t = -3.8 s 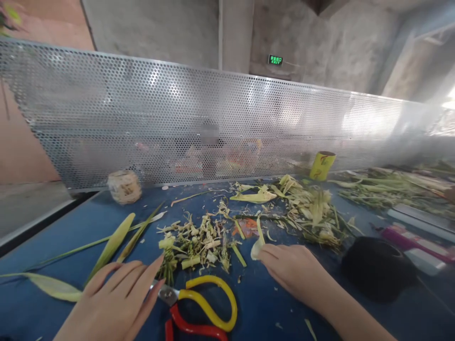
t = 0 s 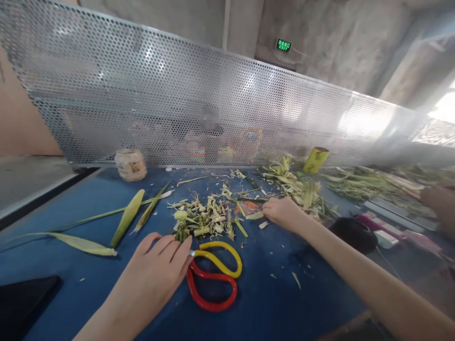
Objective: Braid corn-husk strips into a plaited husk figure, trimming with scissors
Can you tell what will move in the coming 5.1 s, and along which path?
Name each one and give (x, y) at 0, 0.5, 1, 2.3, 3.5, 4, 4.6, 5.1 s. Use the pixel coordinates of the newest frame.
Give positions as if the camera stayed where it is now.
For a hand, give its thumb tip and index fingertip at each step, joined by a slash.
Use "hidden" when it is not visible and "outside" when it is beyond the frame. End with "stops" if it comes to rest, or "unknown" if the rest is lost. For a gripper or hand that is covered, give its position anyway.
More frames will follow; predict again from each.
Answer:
pale short corn-husk piece: (256, 215) (251, 207) (259, 204) (262, 204) (262, 205) (263, 205) (266, 200) (270, 193)
clump of small husk trimmings: (203, 218) (203, 218) (216, 217) (210, 215) (210, 215) (207, 219) stops
left hand: (185, 254)/(192, 241) (172, 250)/(185, 238) (209, 225)/(212, 201) (201, 192)/(210, 178) (195, 185)/(198, 163) (192, 225)/(203, 201) (202, 191)/(201, 170) (210, 226)/(211, 190)
right hand: (266, 213)/(268, 217) (264, 210)/(261, 212) (272, 208)/(269, 211) (276, 207)/(272, 211) (277, 208)/(273, 213) (277, 208)/(273, 213) (280, 204)/(274, 207) (285, 200)/(278, 200)

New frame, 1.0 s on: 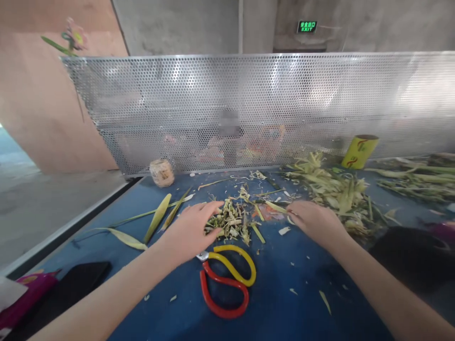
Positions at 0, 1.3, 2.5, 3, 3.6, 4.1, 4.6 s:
pale short corn-husk piece: (277, 207) (281, 206) (281, 207) (282, 208) (285, 202) (289, 194) (287, 194)
clump of small husk trimmings: (229, 220) (217, 218) (217, 218) (218, 221) stops
left hand: (218, 227)/(222, 204) (215, 195)/(224, 180) (205, 189)/(210, 167) (206, 226)/(218, 203) (212, 194)/(213, 173) (222, 229)/(225, 192) (217, 223)/(222, 189)
right hand: (292, 211)/(289, 214) (297, 210)/(294, 214) (299, 211)/(295, 216) (298, 211)/(295, 217) (302, 207)/(296, 210) (306, 202)/(299, 202) (306, 203)/(299, 203)

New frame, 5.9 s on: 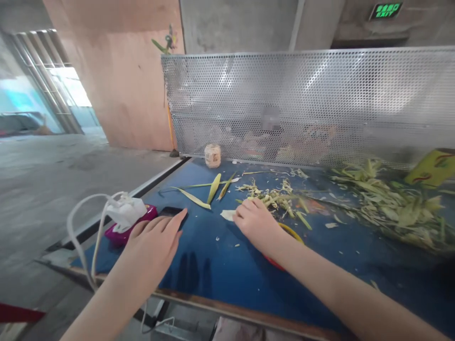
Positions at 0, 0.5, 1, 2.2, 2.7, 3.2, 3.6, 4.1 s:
pale short corn-husk piece: (229, 215) (235, 225) (249, 209) (318, 211) (329, 216) (331, 203) (339, 219) (345, 223)
left hand: (177, 231)/(185, 213) (144, 257)/(156, 228) (178, 260)/(190, 235) (216, 249)/(223, 229) (215, 249)/(224, 228) (212, 244)/(218, 224) stops
right hand: (243, 221)/(240, 223) (244, 232)/(236, 241) (261, 211)/(253, 212) (334, 216)/(337, 228) (345, 220)/(340, 225) (348, 209)/(344, 212) (362, 228)/(348, 228) (365, 231)/(352, 234)

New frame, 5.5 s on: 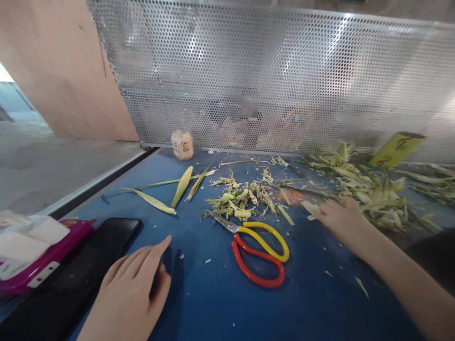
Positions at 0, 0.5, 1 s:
pale short corn-husk piece: (311, 208) (320, 202) (337, 192)
left hand: (163, 268)/(169, 240) (136, 253)/(146, 226) (185, 193)/(174, 198)
right hand: (327, 215)/(322, 221) (343, 208)/(329, 213) (356, 197)/(349, 201)

